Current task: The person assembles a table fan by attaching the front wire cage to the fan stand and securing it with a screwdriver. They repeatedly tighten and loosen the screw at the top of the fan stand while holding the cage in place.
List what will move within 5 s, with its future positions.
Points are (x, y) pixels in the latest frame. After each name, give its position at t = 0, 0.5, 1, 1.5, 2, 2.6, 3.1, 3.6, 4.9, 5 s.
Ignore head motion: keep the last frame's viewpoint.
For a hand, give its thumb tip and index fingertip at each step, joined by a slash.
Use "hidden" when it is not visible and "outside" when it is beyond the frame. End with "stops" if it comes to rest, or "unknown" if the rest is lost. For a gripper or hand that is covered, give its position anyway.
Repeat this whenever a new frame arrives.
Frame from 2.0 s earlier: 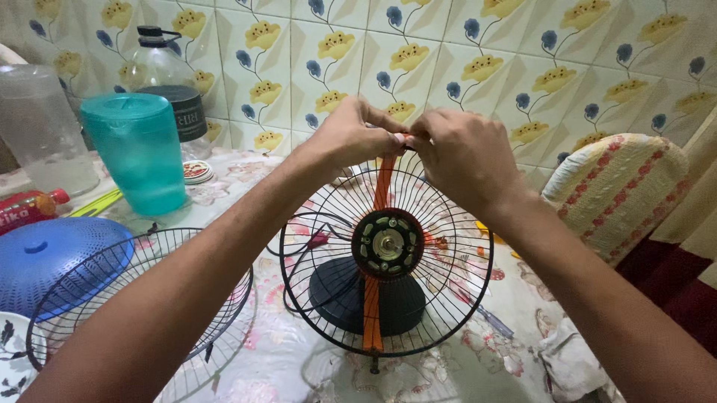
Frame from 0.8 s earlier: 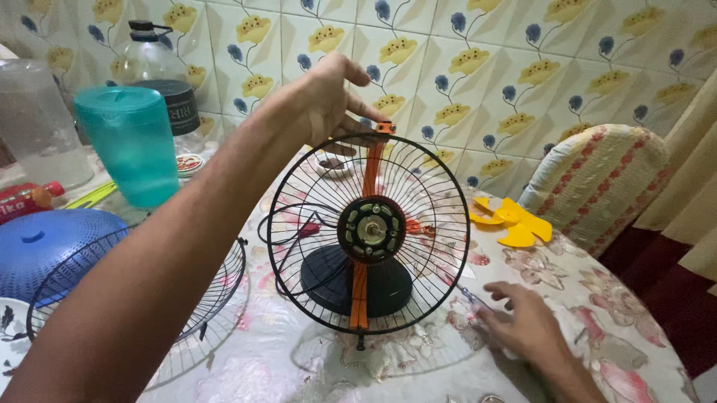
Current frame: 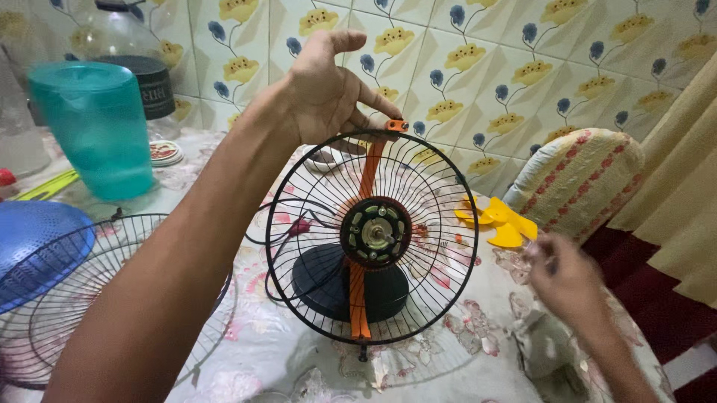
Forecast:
small screwdriver with clear purple handle: (534, 253) (444, 119) (424, 118) (403, 116) (418, 119) (413, 117) (410, 119) (406, 122) (404, 115) (403, 113)
left hand: (358, 39)/(396, 120) (363, 39)/(401, 117) (365, 36)/(400, 118) (373, 38)/(402, 115) (365, 35)/(400, 114) (371, 38)/(400, 115) (382, 51)/(394, 112) (390, 68)/(391, 115) (383, 123)/(396, 111) (383, 123)/(395, 114)
right hand: (531, 257)/(534, 249) (464, 129)/(458, 119) (446, 125)/(442, 123) (447, 118)/(437, 102) (464, 113)/(469, 105) (440, 114)/(452, 122) (419, 113)/(449, 129) (442, 123)/(466, 121) (429, 113)/(440, 110) (439, 106)/(448, 98)

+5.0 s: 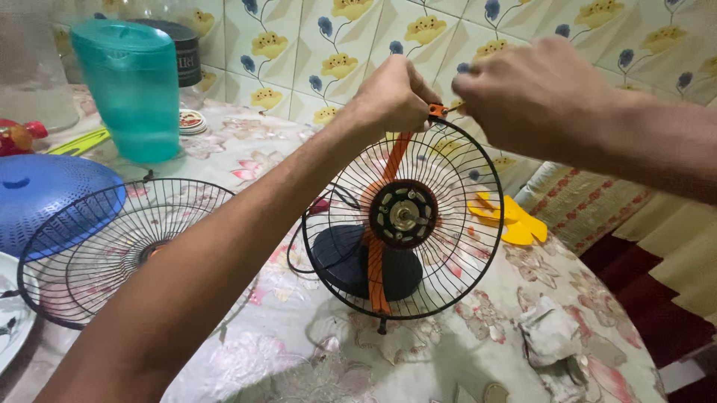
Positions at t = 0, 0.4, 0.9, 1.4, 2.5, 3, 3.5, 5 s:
small screwdriver with clear purple handle: (457, 107) (453, 112) (455, 113) hidden (461, 112) (459, 112) (475, 122) (480, 233)
right hand: (482, 105)/(492, 98) (468, 108)/(484, 122) (487, 111)/(488, 101) (475, 109)/(474, 94) (487, 113)/(486, 112) (495, 113)/(479, 100) (483, 122)/(498, 134) (469, 242)/(472, 237)

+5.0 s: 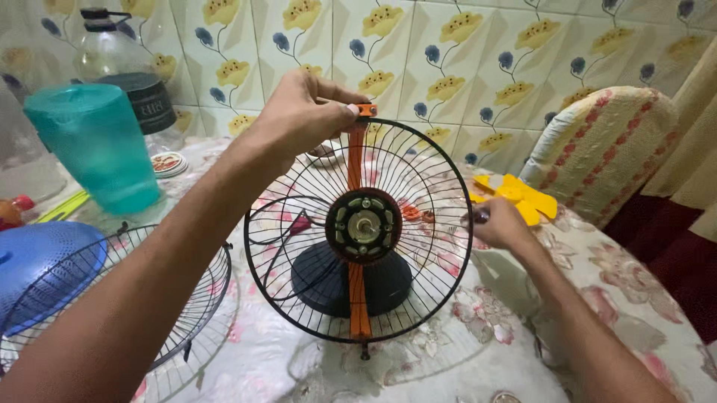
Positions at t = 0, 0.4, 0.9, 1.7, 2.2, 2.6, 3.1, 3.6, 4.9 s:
small screwdriver with clear purple handle: (478, 216) (470, 223) (468, 220) (388, 89) (379, 105) (368, 100) (360, 99) (366, 102) (395, 97)
left hand: (351, 115)/(366, 103) (356, 114)/(369, 106) (357, 111)/(368, 102) (356, 112)/(367, 103) (357, 109)/(367, 106) (362, 105)/(370, 105) (362, 103)/(373, 104) (362, 119)/(369, 106) (359, 119)/(366, 103)
right hand: (468, 228)/(471, 222) (469, 233)/(469, 227) (461, 237)/(461, 232) (362, 108)/(355, 94) (365, 108)/(361, 100) (358, 108)/(365, 105) (352, 106)/(369, 101) (361, 112)/(377, 105) (397, 105)/(399, 100)

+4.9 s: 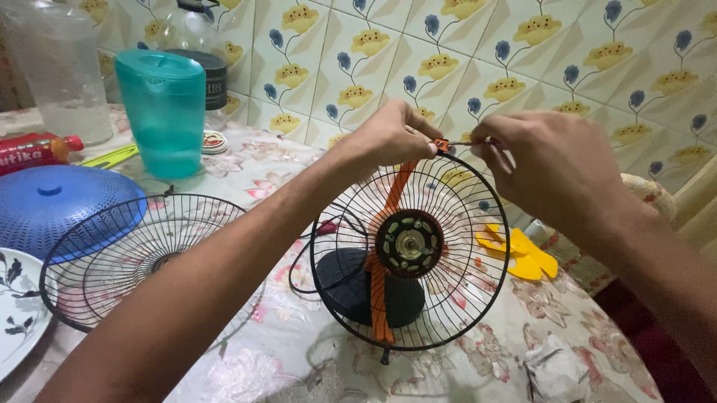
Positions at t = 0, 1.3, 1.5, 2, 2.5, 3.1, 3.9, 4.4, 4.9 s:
small screwdriver with clear purple handle: (477, 143) (456, 137) (456, 139) (454, 141) (454, 138) (454, 135) (455, 141) (464, 139) (474, 137)
right hand: (478, 151)/(479, 147) (480, 139)/(489, 129) (475, 136)/(504, 150) (476, 136)/(487, 123) (472, 131)/(473, 120) (470, 145)/(467, 120) (477, 148)/(494, 147) (476, 135)/(488, 135) (480, 141)/(483, 150)

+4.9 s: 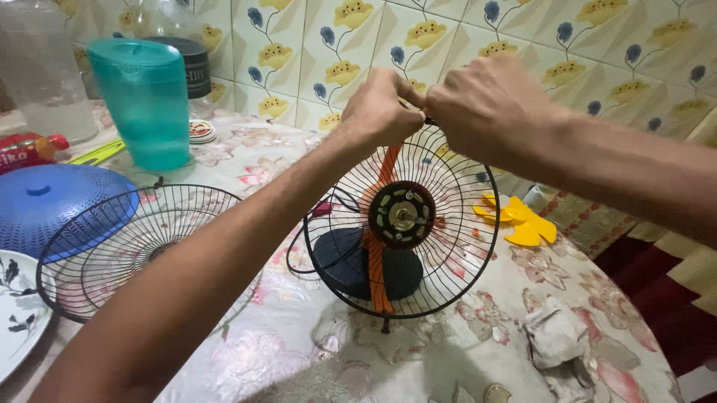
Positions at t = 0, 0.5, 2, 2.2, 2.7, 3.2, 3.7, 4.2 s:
small screwdriver with clear purple handle: (457, 105) (468, 102) (457, 308) (451, 310) (452, 311) (452, 317) (450, 313) (444, 312)
left hand: (411, 120)/(419, 106) (408, 116)/(405, 96) (389, 343)/(394, 322) (389, 337)/(390, 316) stops
right hand: (464, 109)/(467, 118) (486, 109)/(493, 125) (423, 313)/(420, 295) (418, 313)/(416, 295) (416, 315)/(415, 296) (415, 311)/(417, 293) (415, 312)/(417, 291) (409, 304)/(395, 310)

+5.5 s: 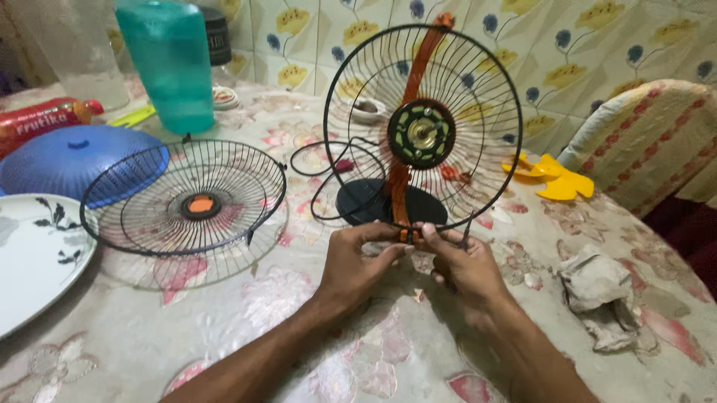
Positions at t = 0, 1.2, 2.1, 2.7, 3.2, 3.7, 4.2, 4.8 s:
small screwdriver with clear purple handle: (465, 236) (462, 239) (460, 241) (486, 98) (474, 24) (473, 42) (489, 36) (489, 36)
left hand: (400, 246)/(401, 236) (406, 244)/(406, 239) (405, 249)/(404, 243) (408, 246)/(403, 241) (391, 205)/(334, 178) (452, 73)/(454, 39) (451, 59)/(443, 54) (449, 56)/(441, 50)
right hand: (429, 229)/(418, 235) (425, 226)/(413, 240) (422, 233)/(415, 247) (500, 104)/(485, 117) (450, 52)/(457, 48) (485, 63)/(483, 65) (487, 41)/(477, 37) (478, 34)/(479, 36)

